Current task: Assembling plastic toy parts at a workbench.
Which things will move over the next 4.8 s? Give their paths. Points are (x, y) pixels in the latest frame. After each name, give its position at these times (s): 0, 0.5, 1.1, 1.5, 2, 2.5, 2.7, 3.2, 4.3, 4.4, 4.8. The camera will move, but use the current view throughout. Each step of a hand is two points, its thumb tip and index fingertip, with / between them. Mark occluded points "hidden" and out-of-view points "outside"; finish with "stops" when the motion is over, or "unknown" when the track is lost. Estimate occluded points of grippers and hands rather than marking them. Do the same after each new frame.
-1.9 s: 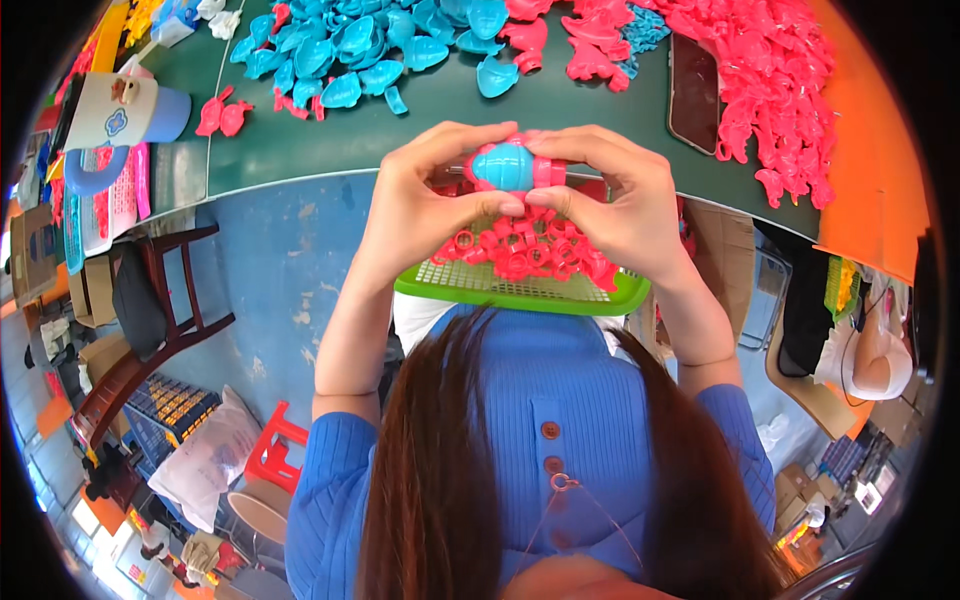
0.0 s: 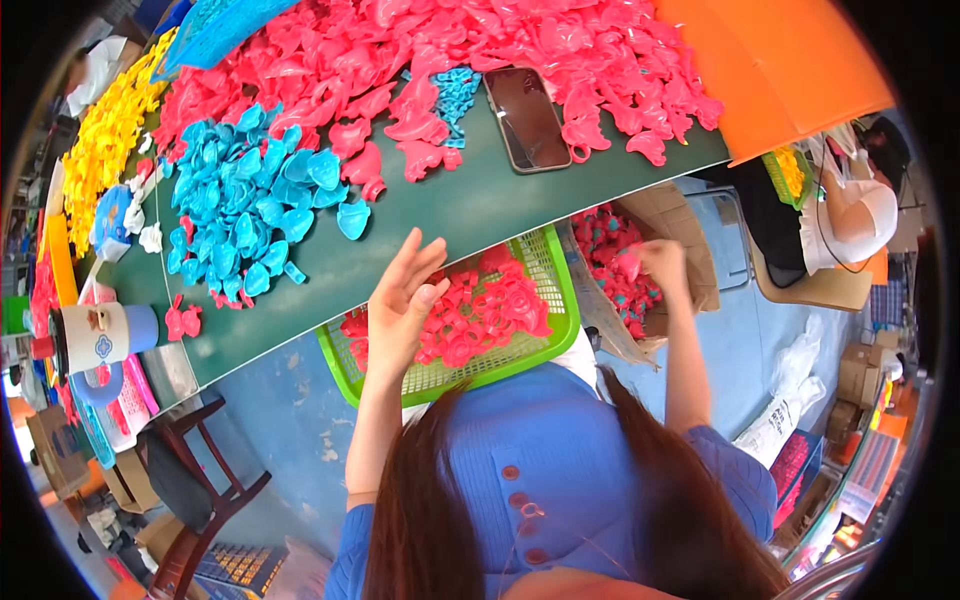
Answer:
pink toy body half: hidden hidden (495, 139) (444, 210) (437, 232) (408, 238) (405, 243) (406, 255) (391, 263) (389, 263) (382, 261)
small metal pin: hidden hidden hidden hidden hidden (442, 208) (435, 203) (427, 231) (417, 235) (414, 234) (406, 231)
left hand: (434, 288)/(414, 234) (422, 273)/(430, 242) (446, 218)/(458, 199) (426, 214)/(441, 192) (429, 240)/(432, 209) (410, 259)/(391, 219) (407, 265)/(389, 223) (395, 262)/(395, 229) (390, 275)/(379, 245) (386, 276)/(374, 245) (379, 274)/(368, 243)
right hand: (640, 245)/(644, 242) (568, 73)/(568, 67) (523, 155)/(510, 148) (472, 215)/(458, 206) (456, 225)/(450, 212) (458, 211)/(447, 200) (456, 212)/(446, 203) (447, 235)/(440, 229) (460, 139)/(458, 131) (465, 139)/(464, 132) (483, 131)/(477, 124)

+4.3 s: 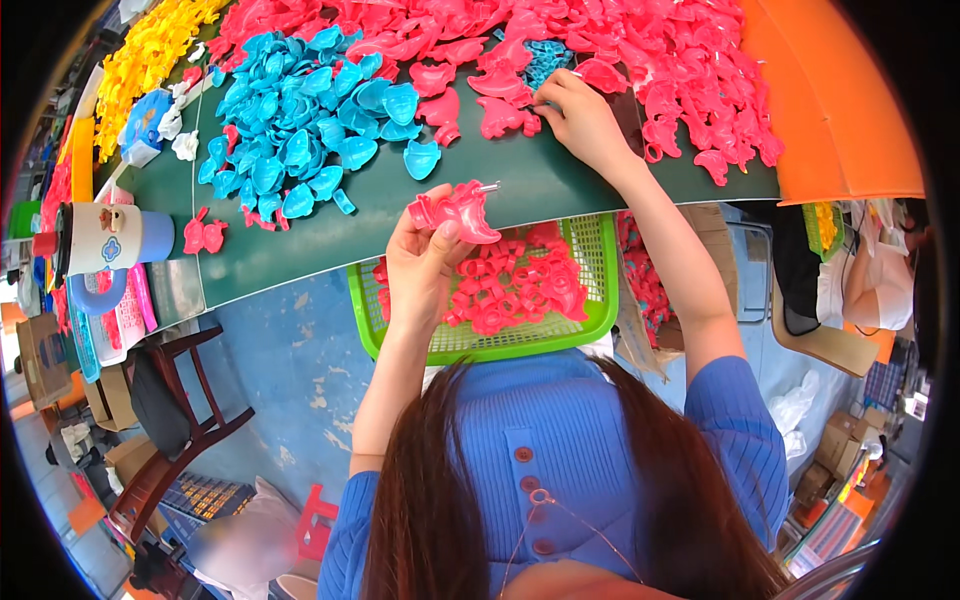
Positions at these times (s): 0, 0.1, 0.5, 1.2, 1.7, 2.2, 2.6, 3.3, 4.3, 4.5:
pink toy body half: (456, 210) (454, 210) (447, 206) (447, 207) (447, 214) (434, 215) (426, 204) (366, 206) (413, 209) (413, 208)
small metal pin: (489, 187) (486, 186) (480, 181) (461, 167) (451, 168) (445, 172) (443, 166) (400, 185) hidden hidden
small blue ridged insert: hidden hidden hidden (496, 179) (463, 185) (456, 197) (447, 189) (392, 209) (440, 227) (439, 227)
left hand: (455, 222)/(444, 189) (450, 221)/(439, 189) (443, 218)/(433, 185) (471, 224)/(428, 191) (484, 230)/(425, 203) (462, 232)/(413, 208) (452, 221)/(403, 191) (356, 224)/(350, 189) (392, 214)/(399, 188) (393, 212)/(401, 186)
right hand: (543, 108)/(543, 100) (548, 109)/(549, 102) (571, 105)/(567, 97) (497, 193)/(478, 153) (476, 200)/(471, 183) (485, 217)/(466, 201) (469, 226)/(452, 197) (414, 83)/(416, 73) (424, 185)/(402, 177) (424, 186)/(402, 178)

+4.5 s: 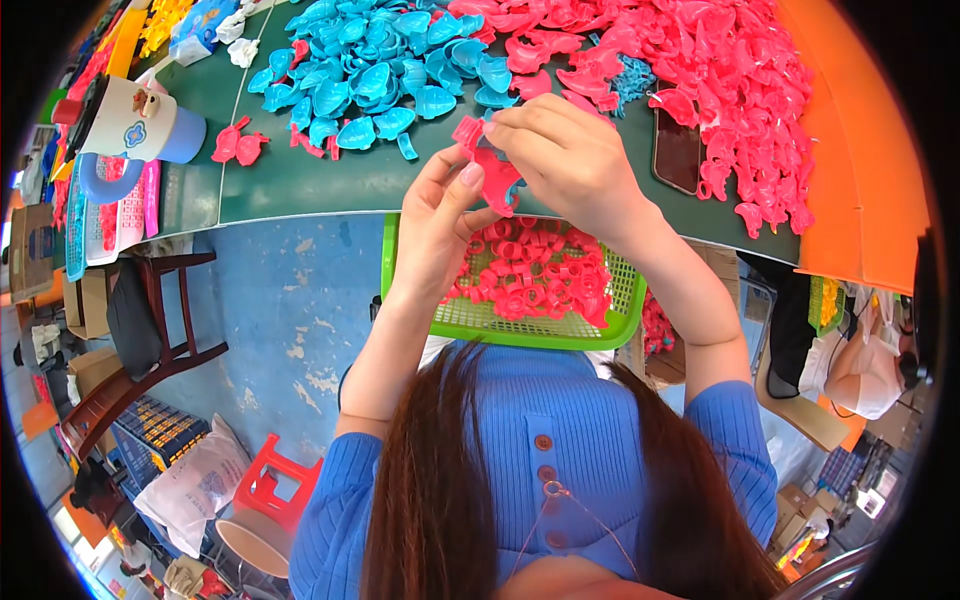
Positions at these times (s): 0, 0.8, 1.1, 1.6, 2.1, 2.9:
pink toy body half: (490, 171) (498, 170) (499, 162) (465, 160) (415, 157) (453, 165)
small metal pin: hidden hidden hidden (512, 193) (455, 185) (475, 199)
small blue ridged insert: (511, 196) (532, 191) (526, 191) (480, 179) (420, 171) (447, 177)
blue plastic belly shell: hidden (502, 148) (507, 142) (487, 160) (445, 157) (493, 174)
left hand: (473, 168)/(481, 147) (482, 173)/(481, 145) (532, 213)/(469, 124) (499, 197)/(454, 127) (446, 181)/(410, 131) (463, 189)/(462, 142)
right hand: (515, 151)/(500, 136) (525, 146)/(525, 130) (533, 138)/(544, 135) (498, 146)/(512, 140) (446, 151)/(452, 139) (576, 240)/(584, 223)

